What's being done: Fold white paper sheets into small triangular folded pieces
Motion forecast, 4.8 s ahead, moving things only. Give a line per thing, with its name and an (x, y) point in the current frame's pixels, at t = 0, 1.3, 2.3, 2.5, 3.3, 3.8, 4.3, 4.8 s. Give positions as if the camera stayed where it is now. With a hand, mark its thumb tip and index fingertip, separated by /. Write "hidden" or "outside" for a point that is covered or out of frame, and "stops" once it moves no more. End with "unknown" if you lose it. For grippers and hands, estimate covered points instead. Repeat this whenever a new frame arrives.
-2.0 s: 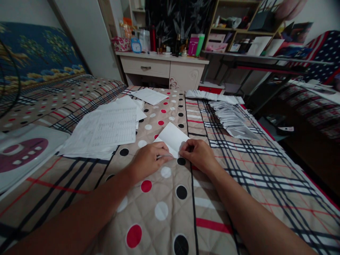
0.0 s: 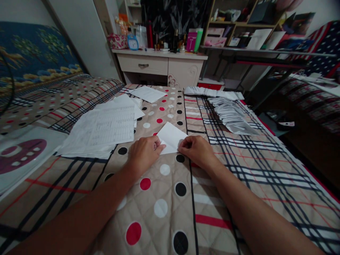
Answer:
left hand: (164, 146)/(158, 149) (167, 153)/(172, 151) (158, 154)/(170, 152) (157, 156)/(171, 152) (155, 161)/(170, 155) (156, 160)/(170, 156) (156, 159)/(168, 153) (155, 161)/(170, 152)
right hand: (181, 149)/(181, 150) (189, 142)/(186, 134) (186, 154)/(177, 155) (189, 150)/(178, 145) (181, 151)/(177, 153) (174, 141)/(179, 141) stops

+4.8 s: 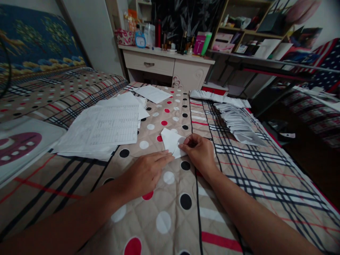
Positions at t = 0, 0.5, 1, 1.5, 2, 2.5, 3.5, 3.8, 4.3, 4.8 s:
folded white paper sheet: (173, 143) (173, 144) (172, 143) (171, 142) (175, 142) (177, 143) (187, 163) (186, 166) (184, 168) (181, 159)
left hand: (159, 166)/(175, 158) (159, 167)/(174, 162) (160, 168)/(175, 163) (160, 170)/(175, 163) (163, 172)/(173, 165) (159, 170)/(176, 162) (170, 172)/(179, 162) (168, 173)/(178, 161) (176, 169)/(180, 161) (175, 173)/(177, 156)
right hand: (181, 145)/(184, 145) (180, 145)/(184, 146) (179, 145)/(183, 145) (176, 144)/(181, 143) (165, 168)/(168, 142) (190, 149)/(194, 140) (181, 173)/(183, 157) (178, 168)/(176, 148) (187, 149)/(186, 145) (197, 153)/(195, 154)

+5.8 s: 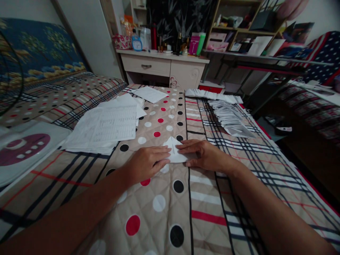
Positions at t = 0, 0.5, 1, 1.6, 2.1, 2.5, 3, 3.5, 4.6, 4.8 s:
folded white paper sheet: (173, 152) (173, 152) (173, 151) (172, 151) (172, 151) (172, 151) (172, 151) (170, 147) (164, 141) (166, 141)
left hand: (169, 161)/(173, 155) (168, 161)/(173, 156) (169, 157)/(172, 154) (167, 150)/(166, 151) (165, 151)/(163, 150) (163, 153)/(160, 145) (161, 157)/(158, 149) (158, 139)/(156, 138) (148, 130)/(149, 138) (150, 131)/(151, 137)
right hand: (185, 165)/(177, 152) (186, 161)/(177, 153) (182, 153)/(178, 152) (183, 150)/(181, 153) (182, 150)/(182, 151) (184, 151)/(185, 147) (187, 152)/(189, 147) (176, 156)/(179, 154) (177, 144)/(181, 150) (180, 141)/(182, 138)

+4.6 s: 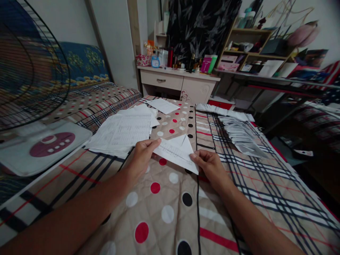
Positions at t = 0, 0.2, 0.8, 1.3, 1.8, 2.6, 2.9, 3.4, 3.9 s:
folded white paper sheet: (176, 152) (178, 152) (181, 146) (181, 152) (180, 159) (180, 164) stops
left hand: (162, 140)/(162, 147) (164, 141)/(164, 146) (166, 147)/(166, 139) (164, 142)/(162, 148) (169, 155)/(166, 150) (169, 154)/(173, 157) (164, 154)/(171, 158) (163, 155)/(168, 162) (161, 156)/(167, 161)
right hand: (188, 156)/(191, 162) (192, 153)/(192, 150) (203, 156)/(197, 147) (196, 150)/(201, 161) (190, 158)/(192, 147) (192, 159)/(187, 158) (197, 158)/(187, 159) (195, 158)/(187, 161) (194, 158)/(186, 161)

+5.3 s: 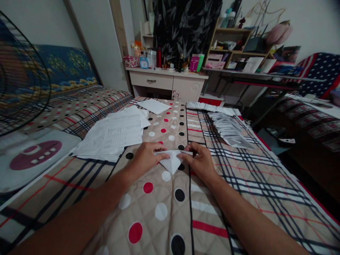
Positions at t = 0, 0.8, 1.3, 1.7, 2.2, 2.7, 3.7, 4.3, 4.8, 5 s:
folded white paper sheet: (172, 160) (172, 158) (170, 158) (169, 159) (168, 158) (168, 160) (165, 161) (165, 162) (165, 162) (167, 166)
right hand: (179, 155)/(185, 154) (182, 153)/(183, 142) (181, 155)/(184, 147) (181, 155)/(185, 149) (179, 158)/(182, 149) (180, 159)/(181, 153) (179, 160)/(180, 156) (180, 156)/(181, 158) (179, 156)/(181, 154) (174, 159)/(173, 157)

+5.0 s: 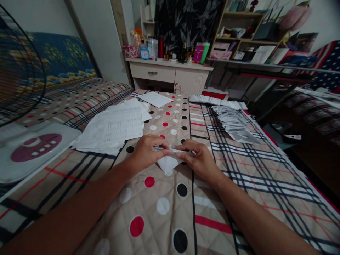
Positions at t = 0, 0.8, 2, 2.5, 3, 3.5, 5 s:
folded white paper sheet: (169, 160) (172, 155) (171, 156) (172, 153) (168, 139) (166, 156) (167, 159)
left hand: (172, 152)/(168, 151) (167, 146)/(161, 146) (163, 140)/(160, 145) (165, 141)/(163, 145) (176, 141)/(171, 137) (165, 133)/(162, 135) (167, 133)/(165, 144)
right hand: (177, 153)/(175, 151) (183, 149)/(182, 152) (182, 149)/(182, 153) (185, 147)/(186, 150) (183, 143)/(183, 146) (174, 157)/(175, 164) (172, 158)/(171, 158)

